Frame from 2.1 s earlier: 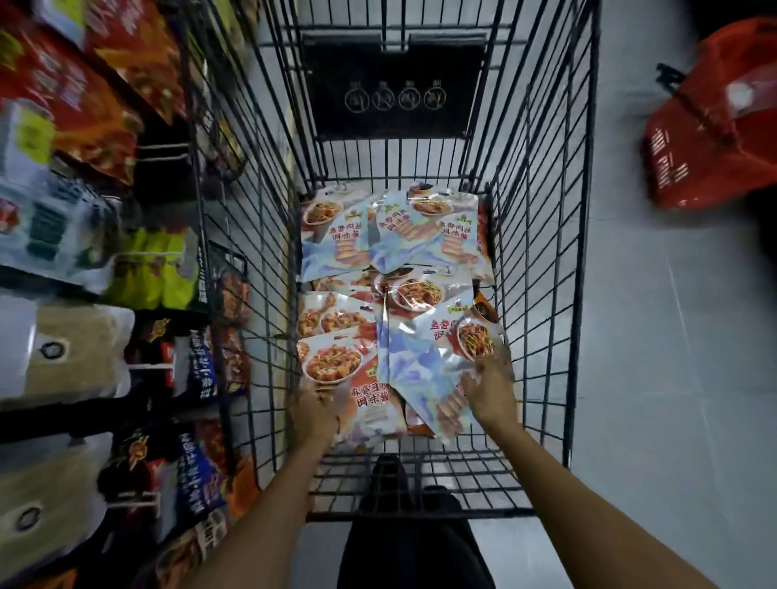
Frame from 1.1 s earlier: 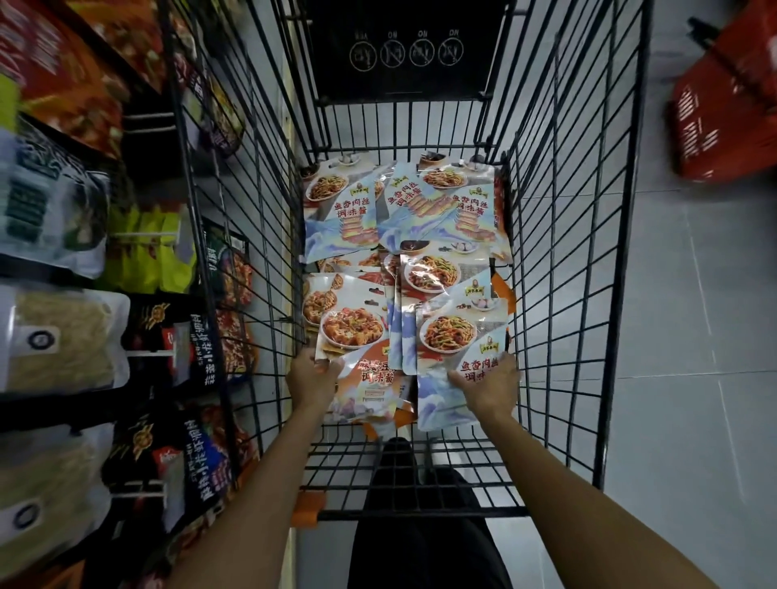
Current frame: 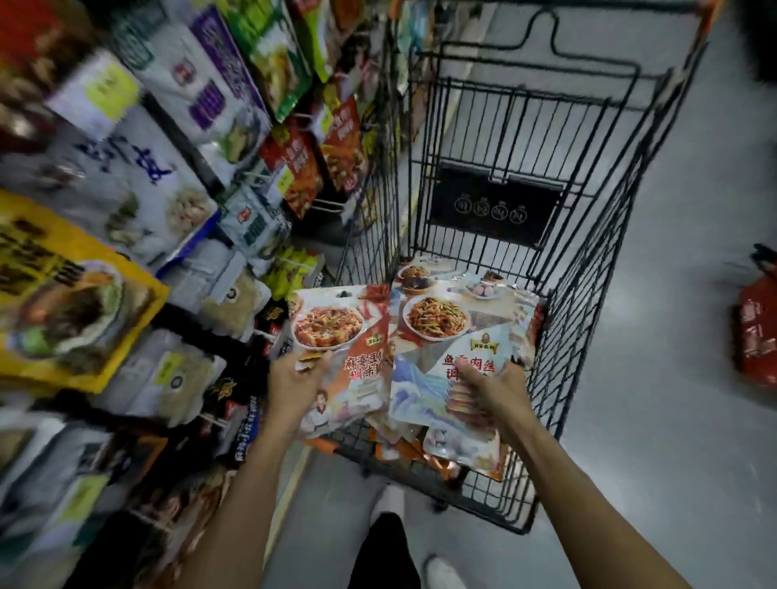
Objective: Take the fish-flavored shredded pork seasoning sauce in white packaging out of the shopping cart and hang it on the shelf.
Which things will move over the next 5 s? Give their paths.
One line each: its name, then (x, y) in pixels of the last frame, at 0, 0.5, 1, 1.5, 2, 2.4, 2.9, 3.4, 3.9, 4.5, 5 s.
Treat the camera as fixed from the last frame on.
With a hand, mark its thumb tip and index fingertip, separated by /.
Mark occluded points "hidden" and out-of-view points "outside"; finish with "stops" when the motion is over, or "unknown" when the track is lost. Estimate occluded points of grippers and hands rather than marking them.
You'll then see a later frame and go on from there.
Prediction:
white and blue shredded pork sauce packet: (449, 361) (178, 380) hidden hidden hidden hidden hidden hidden hidden hidden hidden
left hand: (331, 353)/(329, 352) outside unknown
right hand: (457, 360)/(463, 373) (174, 409)/(201, 416) unknown

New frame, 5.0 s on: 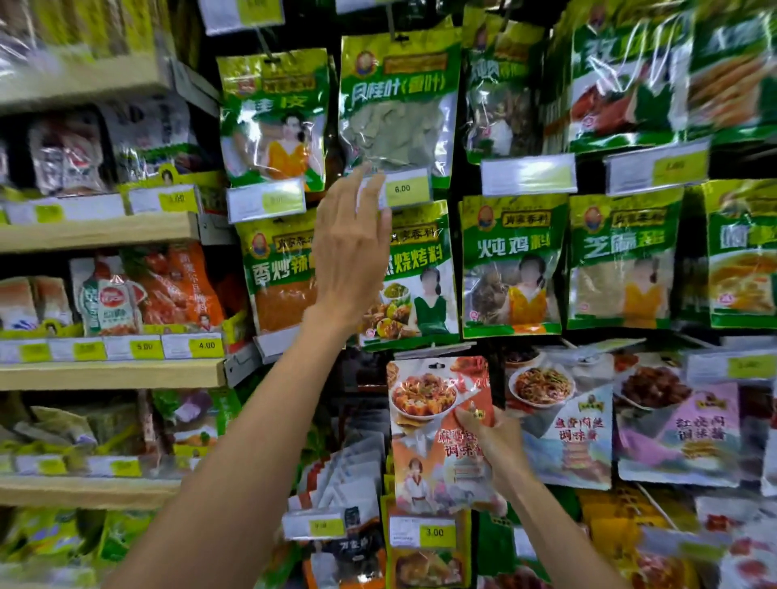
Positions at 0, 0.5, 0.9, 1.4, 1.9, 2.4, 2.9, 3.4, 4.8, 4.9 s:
orange and white mapo tofu sauce packet: (444, 435) (445, 416) (443, 409) (429, 384) stops
left hand: (382, 205)/(373, 175) (396, 198)/(390, 166) (389, 201)/(388, 168) (526, 381)/(523, 363) outside outside outside outside outside outside
right hand: (454, 412)/(457, 414) (456, 394)/(456, 403) (457, 387)/(464, 397) (569, 437)/(560, 432) outside unknown

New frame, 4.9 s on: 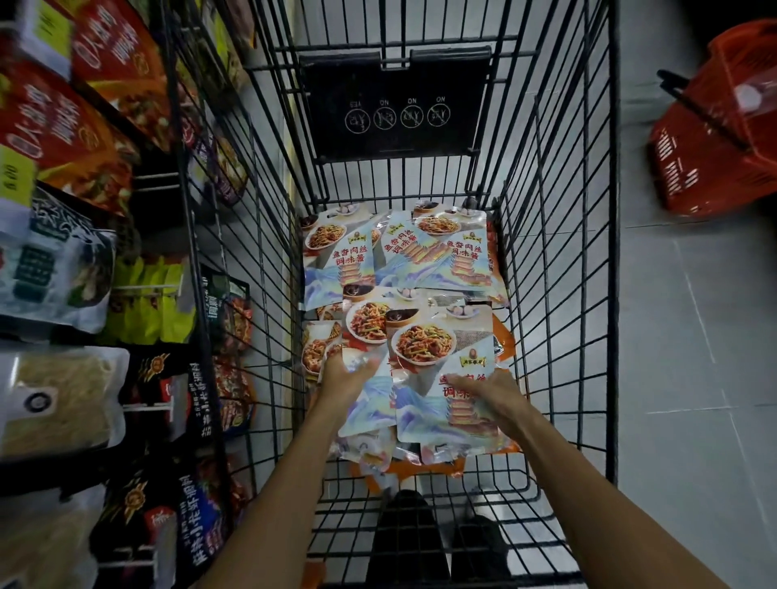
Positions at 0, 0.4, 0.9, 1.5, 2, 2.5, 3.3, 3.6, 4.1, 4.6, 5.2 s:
white and blue shredded pork sauce packet: (444, 375) (448, 363) outside hidden hidden hidden hidden hidden hidden hidden hidden
white and blue shredded pork sauce packet: (371, 359) (335, 360) hidden hidden hidden hidden hidden hidden hidden hidden hidden
left hand: (379, 358)/(373, 351) (334, 350)/(332, 355) unknown
right hand: (445, 381)/(454, 383) (453, 360)/(457, 364) (335, 511)/(380, 507) unknown

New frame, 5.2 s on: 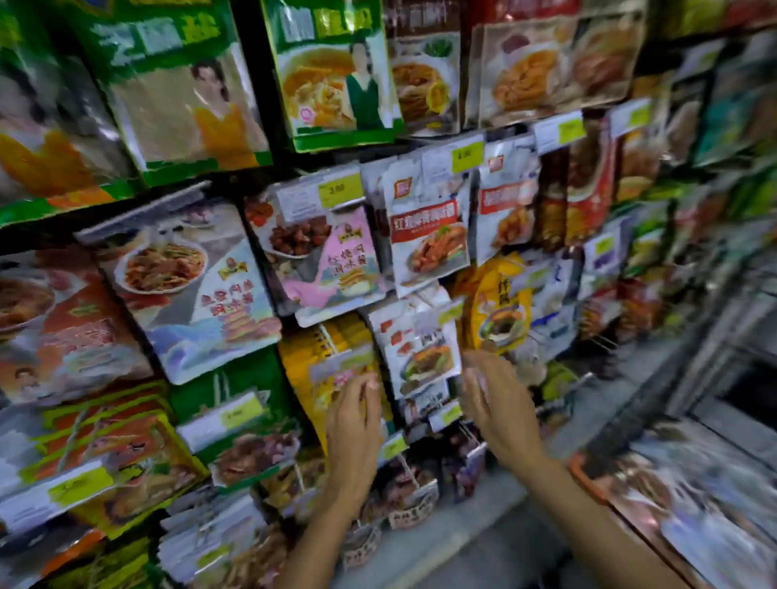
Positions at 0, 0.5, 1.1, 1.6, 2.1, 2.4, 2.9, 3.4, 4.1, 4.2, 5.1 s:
white and blue shredded pork sauce packet: hidden (723, 541) (723, 541) (716, 549) (731, 568) (745, 584) (757, 581) (761, 579) outside (757, 385) (299, 330)
white and blue shredded pork sauce packet: hidden (747, 493) (747, 493) (745, 489) (706, 505) (683, 533) (689, 551) (671, 522) (634, 385) (603, 357) (154, 375)
left hand: (372, 380)/(381, 375) (629, 464)/(632, 473) (699, 485)/(699, 491) (735, 505)/(737, 492) (642, 500)/(661, 502) (621, 530)/(632, 521) (681, 529)/(665, 500) (675, 506)/(668, 501) (648, 378)/(644, 379) (623, 352)/(618, 349) (112, 392)/(116, 414)
right hand: (465, 371)/(463, 359) (745, 530)/(735, 538) outside/(776, 574) (737, 562)/(759, 581) outside outside (742, 579)/(746, 587) (748, 571)/(744, 580) outside/(774, 454) (761, 397)/(748, 411) (303, 340)/(307, 344)

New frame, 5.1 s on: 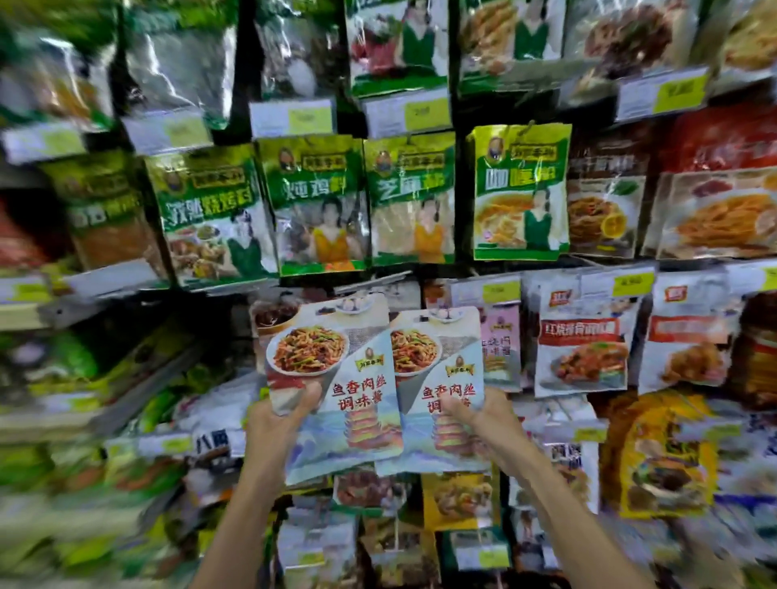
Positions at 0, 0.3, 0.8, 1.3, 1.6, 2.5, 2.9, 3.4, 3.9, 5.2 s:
white and blue shredded pork sauce packet: (437, 390) (384, 368) (389, 357) (406, 336) hidden hidden hidden hidden hidden hidden
white and blue shredded pork sauce packet: (334, 386) (288, 387) (301, 378) (350, 377) (374, 359) (378, 347) (380, 357) stops
left hand: (317, 386)/(316, 400) (269, 386)/(273, 395) (284, 373)/(283, 385) (333, 371)/(334, 375) (356, 358)/(357, 361) (363, 339)/(353, 361) (355, 369)/(334, 363) (655, 554)/(658, 567) outside outside
right hand: (438, 399)/(440, 403) (384, 370)/(388, 377) (386, 358)/(391, 364) (433, 356)/(438, 346) (471, 299)/(479, 270) (471, 300)/(481, 272) (496, 356)/(506, 332) outside outside outside

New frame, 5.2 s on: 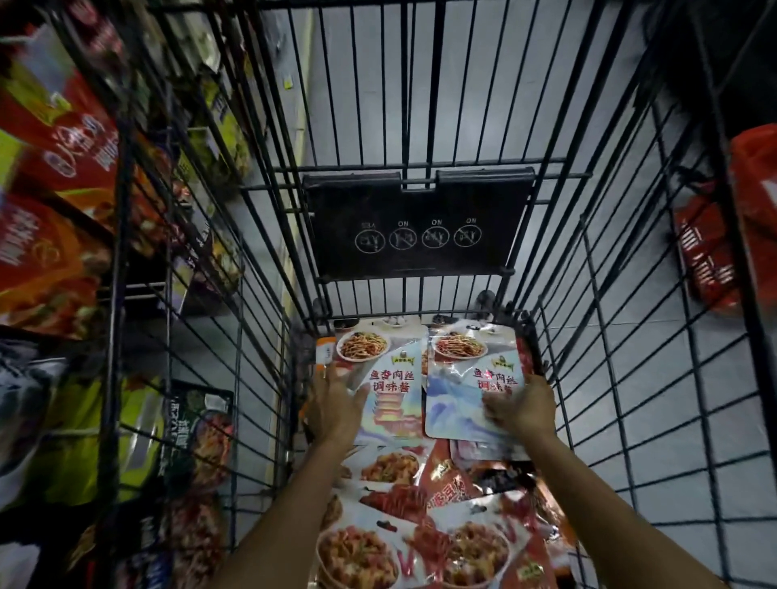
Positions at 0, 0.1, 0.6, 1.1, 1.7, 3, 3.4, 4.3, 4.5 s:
white and blue shredded pork sauce packet: (380, 379) (379, 380) (374, 388) (370, 391) hidden hidden hidden hidden hidden
left hand: (365, 382)/(333, 363) (368, 383)/(325, 363) (372, 392)/(357, 379) (371, 369)/(356, 370) unknown
right hand: (483, 397)/(499, 395) (481, 398)/(493, 400) (478, 398)/(483, 390) (496, 383)/(499, 386) unknown

